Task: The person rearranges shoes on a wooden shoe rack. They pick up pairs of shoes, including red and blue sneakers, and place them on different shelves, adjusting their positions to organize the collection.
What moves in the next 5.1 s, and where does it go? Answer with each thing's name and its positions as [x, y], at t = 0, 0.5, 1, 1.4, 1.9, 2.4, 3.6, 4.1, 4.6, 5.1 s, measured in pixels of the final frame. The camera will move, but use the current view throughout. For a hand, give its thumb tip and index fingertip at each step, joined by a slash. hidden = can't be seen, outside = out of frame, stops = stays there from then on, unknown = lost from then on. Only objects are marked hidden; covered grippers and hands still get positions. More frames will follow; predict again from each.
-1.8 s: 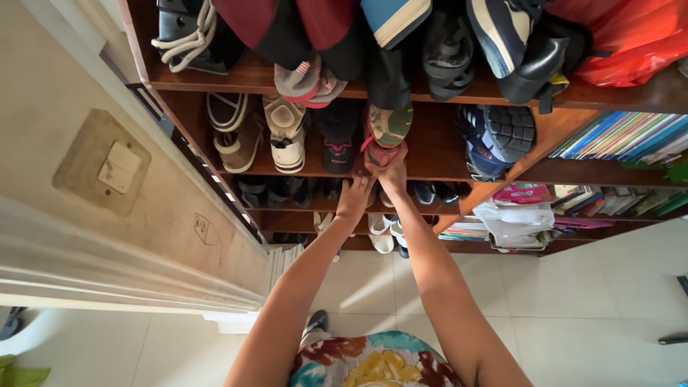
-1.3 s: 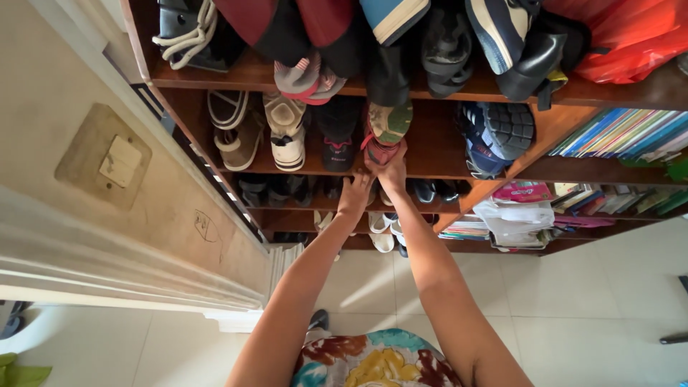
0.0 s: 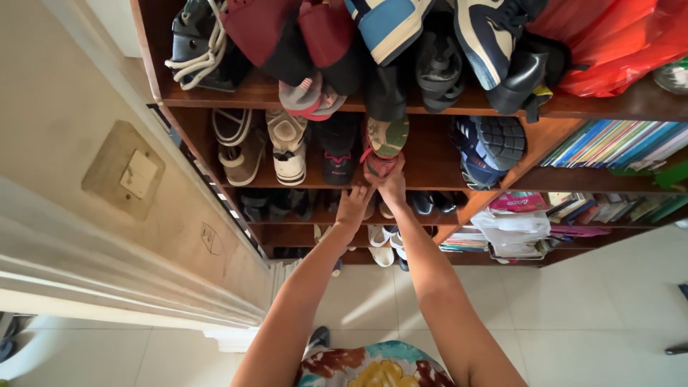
blue and white high-top sneaker: [385, 26] [385, 26] [385, 26] [385, 26] outside outside [560, 239] [486, 263] [452, 214] [431, 160]
left hand: [355, 210]/[375, 183] [364, 214]/[367, 188] [379, 157]/[390, 129] [376, 61]/[354, 15] outside outside [423, 194]/[394, 132] [409, 221]/[394, 185] [384, 213]/[368, 193] [380, 179]/[357, 156]
right hand: [363, 172]/[397, 147] [370, 201]/[394, 169] [402, 167]/[404, 140] [404, 85]/[426, 26] [366, 30]/outside [377, 27]/outside [607, 255]/[635, 166] [500, 292]/[537, 226] [441, 228]/[478, 195] [415, 177]/[447, 157]

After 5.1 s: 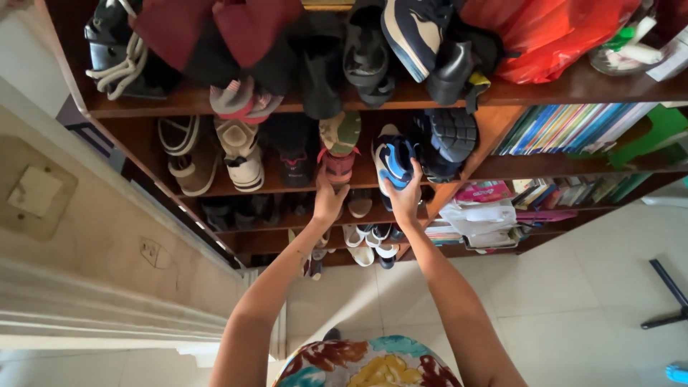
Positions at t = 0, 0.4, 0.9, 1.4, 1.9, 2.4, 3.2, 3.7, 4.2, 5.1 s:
pair of black sneakers with pink trim: [294, 158] [294, 158] [294, 158] [294, 158] [294, 158] [294, 158] [294, 158] [294, 158] [294, 158] [281, 168]
left hand: [349, 182]/[324, 160] [354, 174]/[321, 155] [352, 174]/[321, 154] [352, 174]/[321, 155] [354, 173]/[322, 156] [355, 175]/[325, 155] [356, 178]/[324, 156] [353, 186]/[321, 158] [311, 212]/[295, 201] [298, 188]/[260, 172]
right hand: [384, 177]/[414, 155] [379, 170]/[415, 147] [379, 179]/[403, 154] [378, 176]/[402, 152] [375, 176]/[398, 154] [377, 174]/[400, 153] [378, 173]/[398, 158] [378, 183]/[403, 159] [343, 223]/[355, 204] [289, 190]/[303, 166]

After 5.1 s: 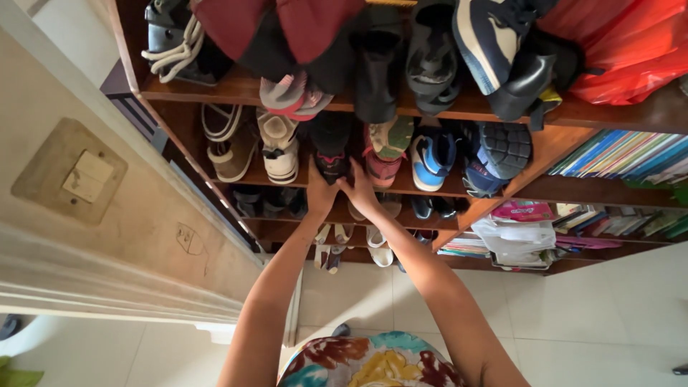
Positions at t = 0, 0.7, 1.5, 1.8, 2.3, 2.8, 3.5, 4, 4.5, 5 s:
blue and white high-top sneaker: [432, 158] [432, 158] [440, 153] [446, 154] [484, 163] stops
blue and white high-top sneaker: [492, 39] [492, 39] [492, 39] [492, 39] [492, 39] [492, 39] [517, 21] [520, 16] [588, 8] outside
pair of black sneakers with pink trim: [331, 154] [347, 152] stops
left hand: [344, 176]/[309, 154] [429, 211]/[424, 178] [439, 185]/[428, 157] [439, 188]/[429, 157] [459, 192]/[467, 165] [517, 139]/[547, 98] [521, 96]/[535, 21] [526, 70]/[533, 19] [592, 81]/[559, 25] [645, 184]/[593, 111]
right hand: [335, 176]/[351, 154] [437, 186]/[475, 168] [430, 181]/[454, 160] [433, 181]/[455, 160] [476, 195]/[489, 162] [558, 138]/[593, 104] [563, 99]/[607, 58] [556, 102]/[601, 59] [568, 104]/[621, 56] [661, 180]/[657, 118]

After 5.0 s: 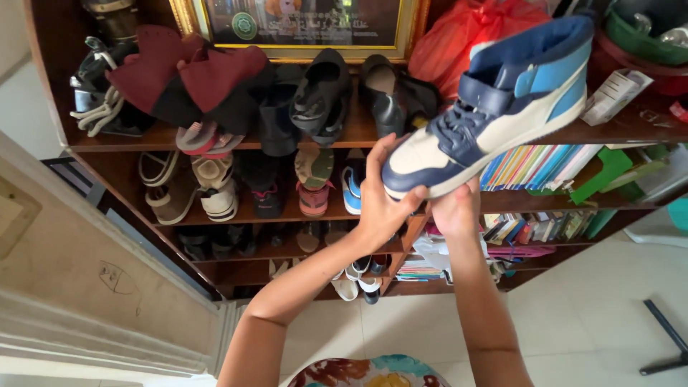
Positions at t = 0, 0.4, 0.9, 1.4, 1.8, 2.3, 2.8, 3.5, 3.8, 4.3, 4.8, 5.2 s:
blue and white high-top sneaker: [495, 113] [502, 180] [420, 229] [377, 186] [366, 171] [364, 162] [359, 161] stops
left hand: [427, 192]/[390, 135] [451, 250]/[422, 190] [385, 230]/[376, 209] [372, 219]/[365, 196] [369, 211]/[361, 191] [363, 201]/[356, 177] [359, 191]/[353, 171] [350, 158]/[342, 150] [347, 153]/[340, 152] [345, 153]/[339, 151] [345, 160]/[338, 152] [349, 155]/[339, 151]
right hand: [467, 185]/[465, 133] [481, 240]/[468, 190] [441, 254]/[429, 232] [394, 186]/[394, 188] [369, 156]/[390, 153] [355, 143]/[382, 141] [350, 143]/[371, 145] [356, 149]/[372, 144] [366, 154]/[382, 145] [365, 159]/[382, 148] [366, 162]/[382, 149] [364, 155]/[380, 146]

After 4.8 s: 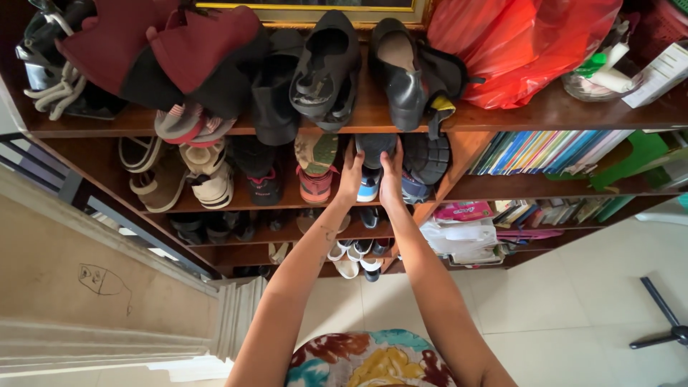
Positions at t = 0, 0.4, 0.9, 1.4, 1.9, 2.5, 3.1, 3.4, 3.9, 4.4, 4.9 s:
left hand: [361, 146]/[351, 137] [366, 141]/[352, 135] [365, 142]/[350, 136] [365, 143]/[349, 139] [361, 142]/[347, 140] [354, 155]/[346, 151] [358, 157]/[349, 153] [358, 153]/[348, 157] [356, 144]/[346, 144] stops
right hand: [384, 149]/[402, 134] [382, 141]/[399, 130] [382, 143]/[395, 133] [385, 140]/[399, 133] [386, 143]/[399, 136] [381, 153]/[396, 142] [370, 156]/[393, 139] [380, 142]/[396, 134] [388, 138]/[396, 135] [386, 149]/[394, 140] [383, 148]/[392, 139]

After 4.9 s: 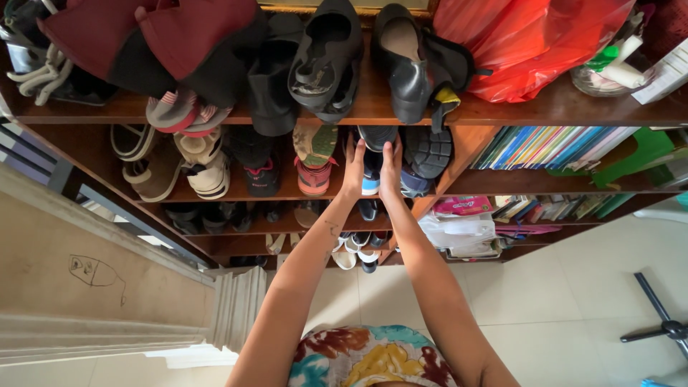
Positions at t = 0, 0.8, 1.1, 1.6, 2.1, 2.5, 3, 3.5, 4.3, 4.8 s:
blue and white high-top sneaker: [377, 138] [376, 137] [365, 145] stops
pair of red sneakers with green soles: [314, 168] [314, 168] [314, 168] [314, 168] [318, 167] [328, 162] [330, 165] stops
left hand: [362, 136]/[349, 132] [359, 136]/[347, 130] [357, 156]/[345, 140] [305, 198]/[291, 182] [310, 189]/[287, 170] [326, 186]/[301, 158] [329, 193]/[305, 159] stops
right hand: [388, 140]/[397, 131] [390, 140]/[401, 130] [378, 158]/[398, 141] [322, 203]/[342, 182] [311, 184]/[335, 163] [321, 171]/[339, 153] [330, 170]/[342, 154] stops

